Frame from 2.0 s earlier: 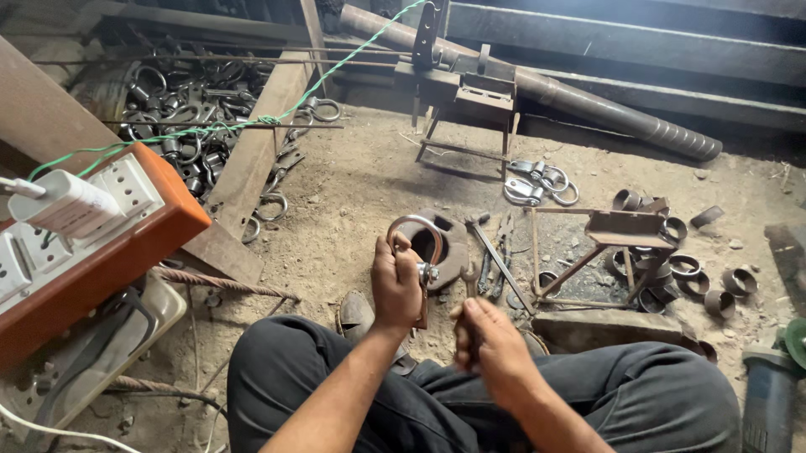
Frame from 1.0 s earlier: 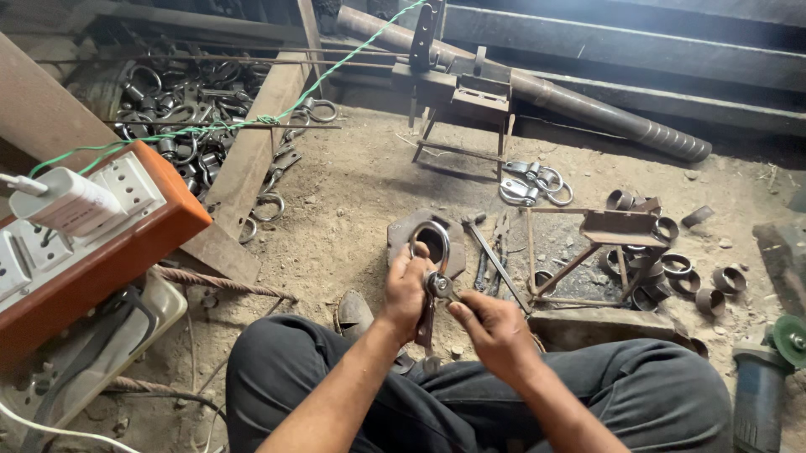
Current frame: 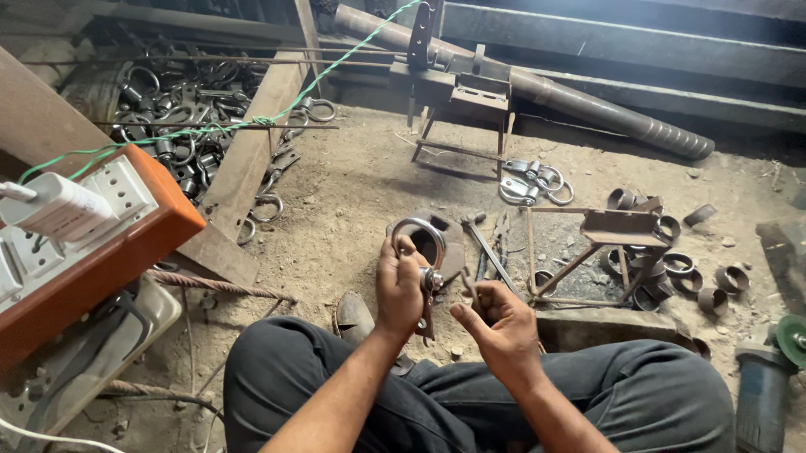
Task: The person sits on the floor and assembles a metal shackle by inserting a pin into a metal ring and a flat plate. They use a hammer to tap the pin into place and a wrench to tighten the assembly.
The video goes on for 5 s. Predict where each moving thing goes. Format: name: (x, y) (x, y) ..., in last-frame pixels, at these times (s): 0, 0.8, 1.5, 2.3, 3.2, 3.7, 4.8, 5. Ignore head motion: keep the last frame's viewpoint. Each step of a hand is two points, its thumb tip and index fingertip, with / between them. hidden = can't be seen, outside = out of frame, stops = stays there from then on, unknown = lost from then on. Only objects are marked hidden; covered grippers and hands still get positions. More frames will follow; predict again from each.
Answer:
steel horseshoe shackle ring: (418, 240) (441, 254) (428, 246) (448, 252) (447, 254) (445, 251) (451, 257) (449, 259)
flat steel plate with rolled sleeve: (427, 311) (437, 317) (425, 319) (437, 324) (436, 323) (436, 321) hidden hidden
dark open-ended wrench: (475, 297) (474, 294) (459, 303) (494, 297) (485, 301) (505, 296) (493, 306) (495, 305)
small steel nut: (435, 279) (451, 289) (440, 290) (456, 290) stops
left hand: (408, 256)/(415, 251) (424, 265)/(432, 260) (418, 258)/(424, 256) (434, 263)/(440, 261) (432, 262)/(437, 261) (430, 260)/(435, 255) stops
right hand: (454, 307)/(462, 294) (477, 291)/(460, 299) (453, 308)/(453, 309) (458, 302)/(465, 289) (456, 300)/(462, 295) (471, 300)/(474, 289) (469, 294)/(463, 290) (466, 297)/(459, 288)

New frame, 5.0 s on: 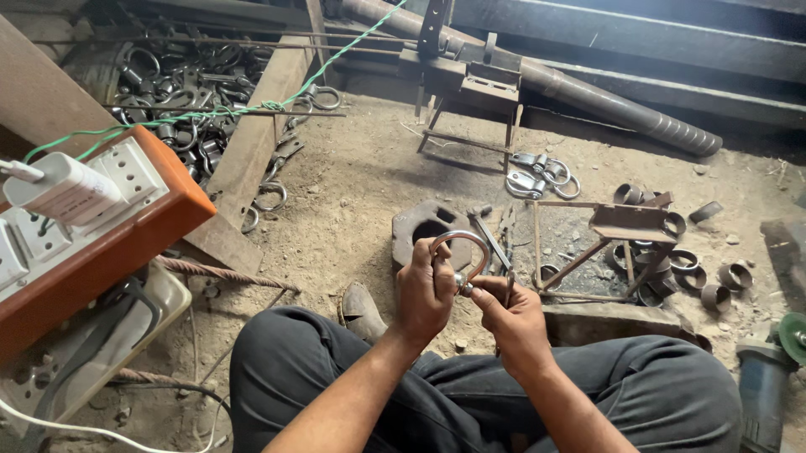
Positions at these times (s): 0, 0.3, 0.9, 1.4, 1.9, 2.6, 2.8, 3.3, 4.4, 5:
steel horseshoe shackle ring: (460, 254) (462, 255) (459, 253) (457, 252) (463, 255) (452, 257) (455, 258) (444, 241) (451, 246) (449, 245)
dark open-ended wrench: (505, 302) (503, 297) (504, 298) (499, 297) (501, 297) (496, 298) (480, 305) (487, 288) (470, 332) (499, 294)
small steel nut: (466, 288) (468, 286) (466, 286) (466, 288) (466, 290) (460, 292) (462, 293) (450, 282) (454, 282) (463, 283)
right hand: (476, 294)/(468, 284) (472, 294)/(468, 285) (471, 294)/(475, 290) (468, 296)/(474, 289) (467, 300)/(472, 294) (466, 298)/(465, 296) (466, 299)/(473, 299) (490, 295)/(475, 285) (471, 307)/(468, 333) (467, 299)/(474, 280)

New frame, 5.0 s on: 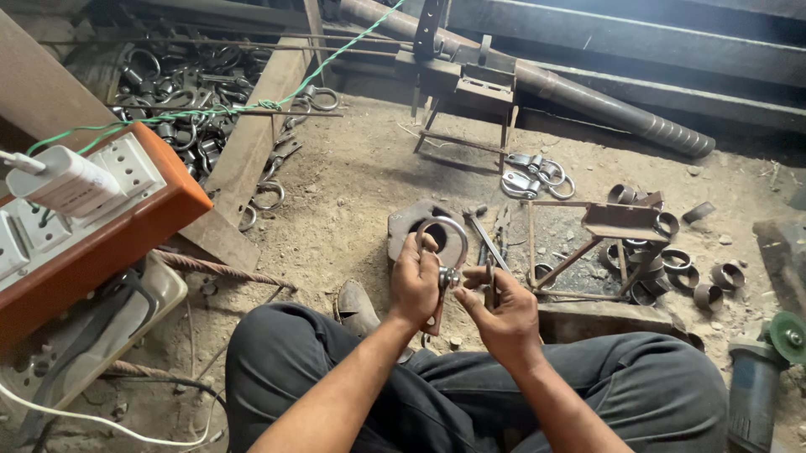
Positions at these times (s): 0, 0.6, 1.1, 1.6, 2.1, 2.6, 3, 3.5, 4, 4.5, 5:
steel horseshoe shackle ring: (442, 240) (448, 245) (448, 247) (448, 242) (471, 255) (475, 256) (464, 253) (440, 232) (448, 226) (438, 227) (412, 237)
flat steel plate with rolled sleeve: (436, 310) (438, 314) (439, 314) (439, 313) (445, 318) (443, 312) (443, 310) (432, 287) (433, 292) (437, 295) (429, 294)
dark open-ended wrench: (490, 287) (490, 288) (485, 287) (505, 279) (508, 274) (506, 272) (496, 276) (553, 302) (529, 305) (574, 294) (510, 306)
slim steel wrench: hidden hidden hidden hidden hidden (432, 353) (435, 358) (440, 335) (450, 336) (453, 341) (446, 340)
small steel nut: (455, 277) (455, 281) (456, 282) (456, 279) (463, 293) hidden hidden hidden hidden hidden hidden
left hand: (429, 251)/(436, 250) (434, 253)/(438, 249) (435, 254)/(440, 252) (434, 251)/(439, 249) (466, 261)/(464, 269) (452, 264)/(471, 276) (447, 263)/(462, 275) (421, 249)/(440, 259) (426, 244)/(444, 266) (428, 249)/(447, 259) (421, 244)/(442, 257)
right hand: (458, 291)/(465, 274) (462, 291)/(468, 284) (460, 291)/(466, 287) (474, 281)/(476, 267) (489, 271)/(483, 272) (478, 288)/(479, 270) (468, 286)/(469, 272) (568, 293)/(544, 263) (522, 292)/(519, 294) (531, 309)/(527, 296) (500, 301)/(496, 285)

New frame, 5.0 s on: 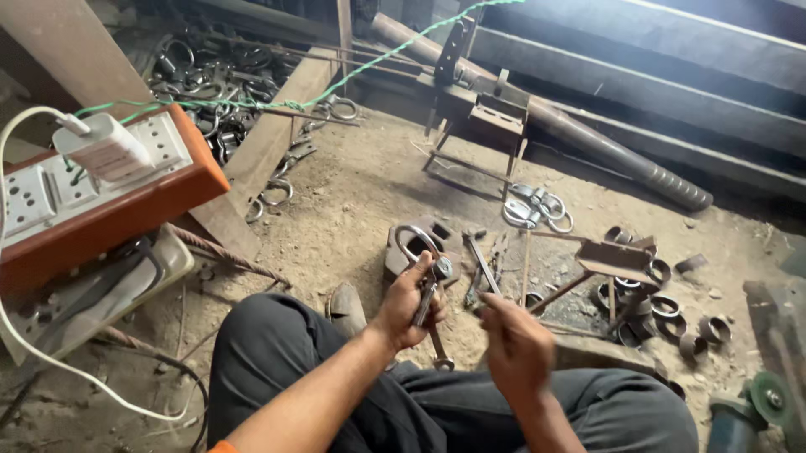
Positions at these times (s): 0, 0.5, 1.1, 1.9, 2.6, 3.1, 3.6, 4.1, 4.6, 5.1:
steel horseshoe shackle ring: (417, 244) (444, 275) (500, 276) (491, 283) (515, 278) (501, 282) (438, 288) (418, 252) (408, 240) (403, 258)
flat steel plate with rolled sleeve: (426, 299) (445, 316) (462, 328) (451, 310) (476, 310) (472, 317) (441, 311) (448, 336) stops
dark open-ended wrench: (501, 321) (518, 290) (533, 286) (525, 293) (550, 287) (534, 279) (489, 310) (435, 315) stops
slim steel wrench: (437, 345) (421, 352) hidden hidden hidden (415, 337) stops
steel bolt pin: hidden hidden hidden (446, 293) (436, 272) (461, 339) stops
small metal-handled hammer: (486, 269) (486, 269) (486, 269) (486, 269) (486, 269) (486, 269) (486, 269) (486, 269) (486, 249) (481, 225)
left hand: (425, 251)/(443, 266) (451, 277)/(464, 288) (473, 295)/(481, 299) (456, 278)/(444, 299) (428, 257)/(423, 277) (448, 296)/(465, 260) (438, 276)/(435, 278) (408, 241)/(412, 245) (401, 230)/(403, 240) (394, 254)/(394, 262)
right hand: (492, 315)/(491, 299) (487, 306)/(495, 290) (526, 288)/(509, 293) (468, 311)/(496, 290) (498, 302)/(520, 285) (482, 306)/(504, 286) (465, 321)/(484, 293) (463, 318)/(469, 305) (499, 284)/(500, 275) (489, 269)/(476, 282)

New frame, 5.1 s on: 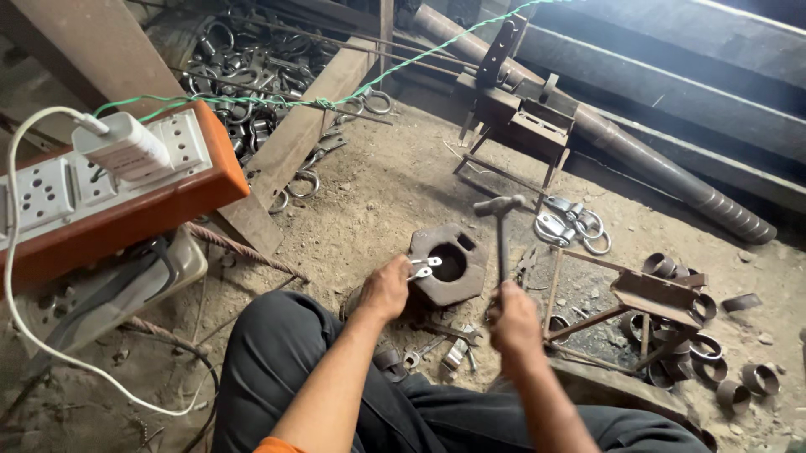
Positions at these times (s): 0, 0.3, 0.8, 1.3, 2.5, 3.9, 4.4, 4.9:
steel horseshoe shackle ring: (417, 268) (415, 271) (416, 273) (412, 268) (413, 257) (414, 259) (411, 249) (417, 256)
small metal-handled hammer: (502, 247) (493, 259) (542, 277) (520, 280) (461, 261) (457, 269) (450, 279) (509, 270)
left hand: (408, 263)/(408, 271) (404, 266)/(401, 272) (405, 270)/(403, 273) (394, 253)/(402, 267) (403, 261)/(405, 265) (407, 255)/(404, 262) (399, 249)/(398, 252) (397, 244)/(412, 254)
right hand: (507, 289)/(492, 301) (498, 300)/(483, 314) (518, 308)/(517, 301) (514, 310)/(502, 322) (491, 303)/(484, 326) (479, 304)/(476, 327) (462, 301)/(460, 309) (505, 299)/(501, 320)

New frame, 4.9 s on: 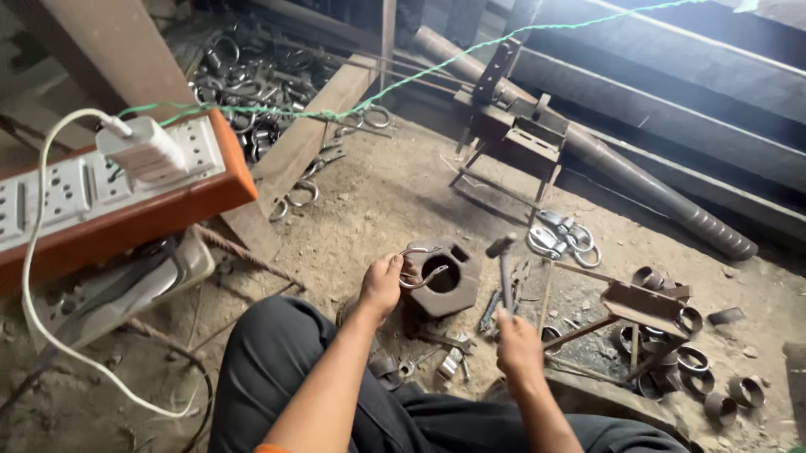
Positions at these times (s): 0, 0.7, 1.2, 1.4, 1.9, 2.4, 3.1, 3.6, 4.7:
steel horseshoe shackle ring: (417, 267) (416, 273) (416, 278) (413, 276) (412, 273) (429, 254) (452, 263) (442, 272) (444, 339)
flat steel plate with rolled sleeve: (452, 361) (452, 361) (452, 361) (452, 361) (452, 361) (452, 361) (456, 360) (493, 342) (478, 371)
small metal-handled hammer: (506, 279) (477, 288) (458, 292) (579, 250) (485, 276) (465, 281) (474, 327) stops
left hand: (398, 254)/(412, 264) (409, 268)/(414, 274) (412, 275)/(406, 280) (409, 272)/(403, 280) (402, 259)/(403, 268) (401, 236)/(410, 253) (425, 256)/(447, 261) (430, 276)/(441, 289) (439, 324)/(445, 332)
right hand: (501, 311)/(497, 332) (487, 319)/(482, 343) (475, 322)/(466, 348) (569, 308)/(536, 328) (489, 315)/(484, 331) (483, 307)/(490, 297) (441, 382)/(456, 354) (485, 347)/(484, 344) (476, 355)/(470, 335)

